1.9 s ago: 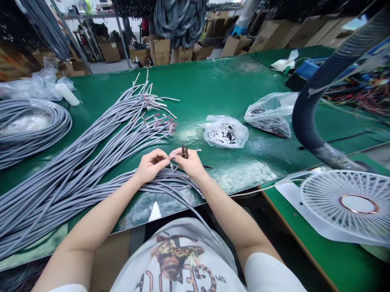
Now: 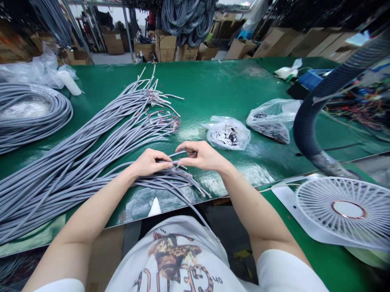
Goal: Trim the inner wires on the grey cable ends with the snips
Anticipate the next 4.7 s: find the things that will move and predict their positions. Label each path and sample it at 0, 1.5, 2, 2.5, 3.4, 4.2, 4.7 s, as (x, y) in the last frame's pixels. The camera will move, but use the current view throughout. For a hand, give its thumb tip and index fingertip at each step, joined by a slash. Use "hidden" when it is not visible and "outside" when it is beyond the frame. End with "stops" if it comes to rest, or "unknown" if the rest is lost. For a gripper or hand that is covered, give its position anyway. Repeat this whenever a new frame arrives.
black snips: (190, 154) (175, 144) (179, 143) (182, 144) (193, 211) (190, 206) (188, 197)
grey cable with coloured inner wires: (172, 163) (153, 142) (157, 145) (160, 145) (163, 216) (166, 214) (165, 213)
left hand: (173, 165)/(173, 165) (152, 142)/(153, 146) (156, 143)/(156, 146) (159, 147)/(157, 148) (164, 218)/(167, 214) (171, 214)/(167, 211) (170, 219)/(166, 208)
right hand: (176, 163)/(176, 155) (160, 142)/(161, 150) (161, 144)/(166, 151) (167, 144)/(169, 148) (174, 212)/(171, 214) (174, 210)/(172, 213) (172, 207)/(172, 208)

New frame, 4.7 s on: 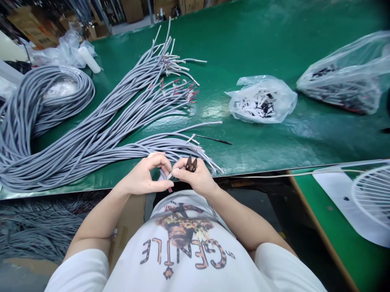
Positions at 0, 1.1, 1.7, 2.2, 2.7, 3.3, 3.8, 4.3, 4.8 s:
black snips: (191, 165) (185, 166) (174, 168) (169, 183) (169, 182) (172, 180) (223, 146) (309, 103) (216, 143)
grey cable with coloured inner wires: (167, 178) (163, 178) (163, 176) (159, 177) (162, 177) (164, 180) (169, 177) (179, 159) (184, 143)
left hand: (172, 184)/(169, 175) (156, 177)/(160, 177) (166, 177)/(162, 181) (159, 176)/(158, 180) (163, 175)/(161, 180) (167, 173)/(162, 179) (177, 174)/(180, 173) (173, 160)/(177, 158) (180, 146)/(183, 143)
right hand: (172, 172)/(175, 175) (168, 174)/(173, 177) (173, 173)/(172, 173) (170, 186)/(162, 184) (169, 184)/(170, 193) (171, 183)/(169, 191) (206, 142)/(208, 148) (293, 97)/(273, 107) (198, 147)/(194, 136)

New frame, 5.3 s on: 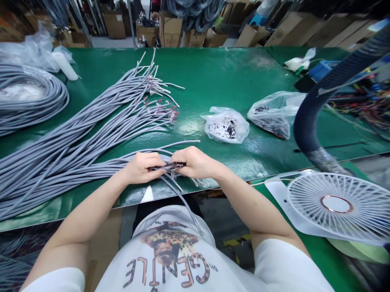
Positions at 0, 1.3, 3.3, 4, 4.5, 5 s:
black snips: (172, 166) (179, 154) hidden hidden (179, 144) (176, 145)
grey cable with coloured inner wires: (165, 169) (158, 153) hidden hidden (161, 148) (159, 150)
left hand: (165, 171)/(167, 169) (156, 155)/(156, 154) unknown
right hand: (173, 167)/(177, 172) (161, 157)/(162, 145) unknown

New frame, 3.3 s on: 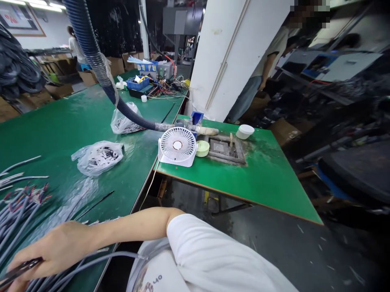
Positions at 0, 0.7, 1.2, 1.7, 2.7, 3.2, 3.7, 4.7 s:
black snips: hidden hidden (35, 240) (31, 246) (26, 246) (28, 257) (26, 256) (26, 251)
grey cable with coloured inner wires: hidden hidden (11, 274) (6, 282) (7, 283) (2, 284) (12, 285) (5, 287)

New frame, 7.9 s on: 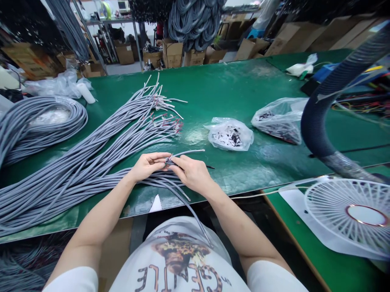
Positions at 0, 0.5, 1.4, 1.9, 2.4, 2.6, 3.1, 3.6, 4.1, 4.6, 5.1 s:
black snips: (171, 163) (169, 161) (170, 165) (179, 165) (174, 164) (174, 164) (177, 165) (190, 155) (193, 164) (181, 163) (184, 163)
right hand: (171, 166)/(170, 162) (170, 161)/(170, 160) (171, 165)/(171, 169) (171, 167)/(169, 167) (172, 167)/(172, 163) (171, 168)/(171, 163) (171, 167)/(171, 166) (189, 154)/(184, 153) (188, 164)/(182, 161) (183, 165)/(177, 166) (172, 167)/(177, 163)

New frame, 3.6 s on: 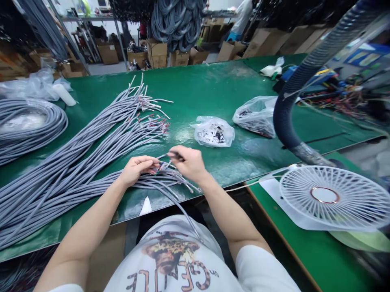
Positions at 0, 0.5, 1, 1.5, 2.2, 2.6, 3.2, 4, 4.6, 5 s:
black snips: (175, 155) (179, 164) (167, 163) (169, 163) (166, 150) (160, 141) (204, 155) (211, 157) stops
grey cable with coloured inner wires: (157, 165) (157, 164) (157, 166) (158, 163) (135, 159) (127, 143) (155, 142) (162, 144) hidden hidden
left hand: (153, 162)/(158, 163) (156, 167)/(161, 165) (156, 169)/(161, 167) (157, 166)/(159, 167) (134, 158)/(143, 162) (128, 140)/(135, 148) (153, 147)/(154, 144) (161, 146)/(161, 147) (148, 157)/(148, 159) (132, 170)/(131, 170)
right hand: (175, 154)/(170, 153) (174, 164)/(168, 161) (169, 165)/(164, 167) (158, 168)/(163, 163) (151, 151)/(153, 149) (148, 143)/(154, 150) (200, 156)/(200, 152) (197, 163)/(190, 159) (198, 162)/(194, 163) (198, 163)/(194, 163)

